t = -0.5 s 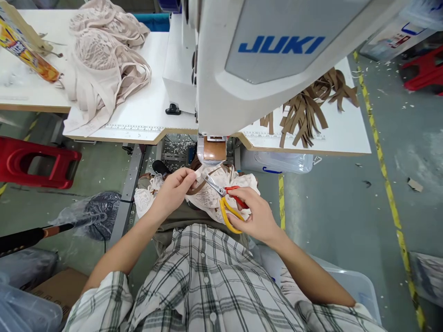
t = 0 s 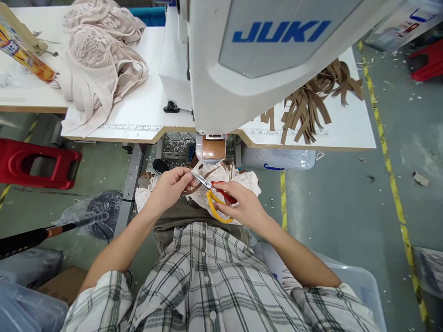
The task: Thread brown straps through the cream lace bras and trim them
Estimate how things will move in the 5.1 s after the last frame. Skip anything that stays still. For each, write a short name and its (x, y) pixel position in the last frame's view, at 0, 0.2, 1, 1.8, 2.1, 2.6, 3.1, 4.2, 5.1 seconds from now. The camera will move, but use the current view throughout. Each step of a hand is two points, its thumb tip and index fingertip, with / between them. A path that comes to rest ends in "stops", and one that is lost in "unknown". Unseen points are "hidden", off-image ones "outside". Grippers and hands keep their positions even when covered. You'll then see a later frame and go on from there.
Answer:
red and yellow scissors: (216, 196) (222, 197) (281, 105) stops
cream lace bra with brown straps: (206, 192) (208, 192) (219, 186) (233, 192) (234, 181) (231, 174) (234, 171) (233, 172) (230, 170)
left hand: (195, 173)/(195, 182) (195, 171)/(195, 182) (202, 175)/(197, 181) (232, 179)/(222, 187) (213, 164)/(216, 160) (207, 151)/(209, 145) (207, 151)/(209, 145) (205, 153)/(206, 150) (196, 147)/(199, 145)
right hand: (217, 202)/(212, 186) (223, 202)/(217, 188) (223, 200)/(218, 184) (235, 160)/(234, 166) (228, 135)/(230, 139) (221, 120)/(224, 124) (222, 119)/(228, 123) (222, 118)/(222, 122) (225, 120)/(222, 124)

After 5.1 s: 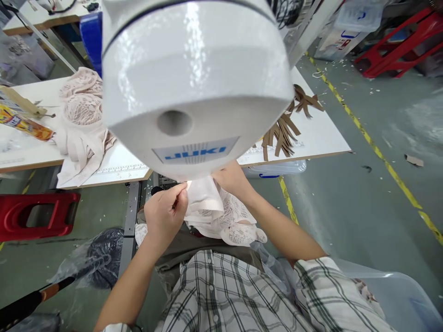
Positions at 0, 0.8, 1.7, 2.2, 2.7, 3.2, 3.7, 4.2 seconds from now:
cream lace bra with brown straps: (218, 207) (217, 228) (208, 226) (200, 232) (237, 266) (224, 263) (221, 264) (216, 256)
left hand: (182, 191)/(186, 186) (209, 223)/(202, 200) (171, 222)/(172, 233) (161, 229)/(155, 240) (249, 298)/(247, 263) (221, 243)/(221, 243) (211, 229)/(207, 235) (192, 213)/(191, 223)
right hand: (204, 163)/(203, 165) (223, 206)/(223, 208) (241, 219)/(247, 203) (251, 232)/(253, 232) (240, 267)/(229, 245) (231, 265)/(230, 234) (223, 269)/(226, 249) (222, 253)/(225, 254)

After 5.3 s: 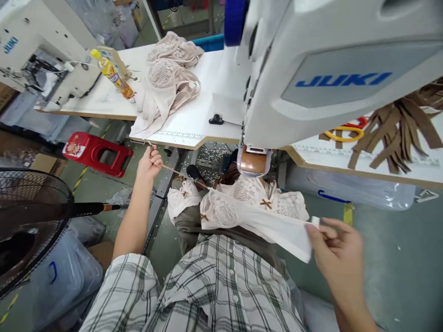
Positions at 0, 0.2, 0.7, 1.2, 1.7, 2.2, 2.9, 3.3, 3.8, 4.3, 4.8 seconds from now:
cream lace bra with brown straps: (239, 214) (242, 221) (233, 222) (227, 204) (217, 199) (231, 199) (241, 196) (245, 193) (249, 193) (251, 193) (254, 192)
left hand: (151, 146)/(156, 148) (176, 151)/(180, 159) (240, 201)/(235, 208) (234, 210)/(240, 195) (222, 193)/(226, 192) (246, 220)/(239, 228) (251, 199)/(247, 201) (253, 205)/(255, 206) (258, 211)/(254, 211) (261, 208)/(255, 209) (262, 208)/(256, 212)
right hand: (307, 225)/(315, 221) (295, 219)/(303, 217) (239, 201)/(238, 205) (246, 193)/(247, 192) (231, 202)/(231, 202) (242, 226)/(242, 224) (259, 210)/(252, 208) (258, 204)/(255, 206) (260, 212)/(259, 215) (262, 208)/(262, 213) (269, 213)/(276, 209)

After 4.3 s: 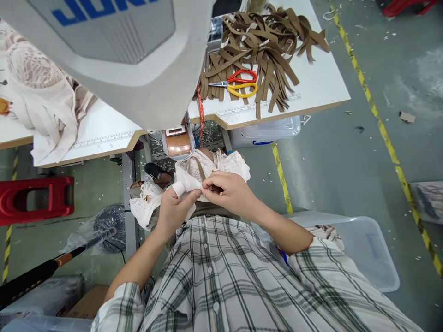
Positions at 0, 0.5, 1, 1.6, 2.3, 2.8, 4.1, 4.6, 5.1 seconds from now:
cream lace bra with brown straps: (190, 180) (191, 178) (194, 177) (188, 181) (160, 158) (161, 155) (157, 157) (159, 158) (165, 157)
left hand: (201, 190)/(200, 193) (201, 191)/(199, 196) (205, 188)/(203, 193) (186, 192)/(186, 178) (177, 178)/(178, 160) (180, 173)/(183, 145) (184, 166)/(176, 143) (189, 162)/(173, 143) (190, 162)/(175, 139)
right hand: (203, 189)/(205, 194) (210, 191)/(213, 185) (208, 189)/(208, 190) (209, 186)/(208, 187) (184, 147)/(197, 146) (187, 139)/(184, 145) unknown

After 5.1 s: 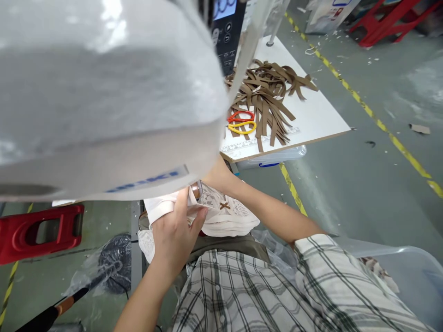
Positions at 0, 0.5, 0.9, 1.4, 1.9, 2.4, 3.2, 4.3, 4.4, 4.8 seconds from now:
red and yellow scissors: (239, 123) (239, 123) (239, 123) (239, 123) (239, 123) (239, 123) (239, 123) (229, 242) (225, 241) (234, 244)
cream lace bra with brown straps: (176, 205) (181, 201) (183, 201) (202, 223) (210, 235) (207, 233) (206, 222) (200, 235) stops
left hand: (201, 208)/(186, 186) (203, 210)/(187, 183) (202, 212)/(184, 184) (234, 255)/(211, 224) (214, 238)/(209, 239) (201, 227)/(207, 237) (200, 223)/(199, 235) (188, 226)/(193, 233) (189, 227)/(194, 236) (184, 231)/(190, 236)
right hand: (186, 161)/(179, 153) (190, 159)/(184, 151) (202, 166)/(199, 159) (214, 217)/(212, 212) (214, 236)/(213, 238) (208, 228)/(203, 218) (205, 228)/(204, 229) (234, 250)/(228, 234) (229, 248)/(222, 232) (239, 252)/(228, 235)

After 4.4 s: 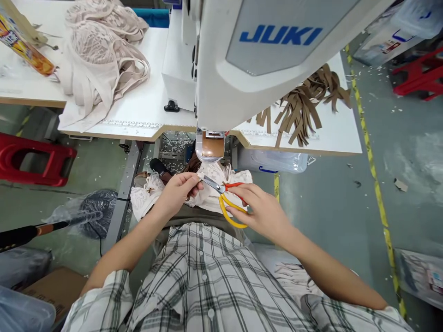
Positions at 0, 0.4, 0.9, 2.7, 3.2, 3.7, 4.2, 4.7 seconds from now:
red and yellow scissors: (229, 197) (237, 203) (221, 198) (285, 100) stops
cream lace bra with brown straps: (209, 186) (206, 187) (202, 186) (202, 171) (196, 153) (195, 152) (196, 152) (201, 152)
left hand: (202, 176)/(202, 187) (196, 179)/(198, 186) (195, 177)/(194, 186) (218, 201)/(210, 159) (206, 171)/(212, 146) (205, 169)/(204, 144) stops
right hand: (229, 206)/(227, 191) (236, 211)/(232, 195) (220, 205)/(216, 190) (221, 154)/(223, 156) unknown

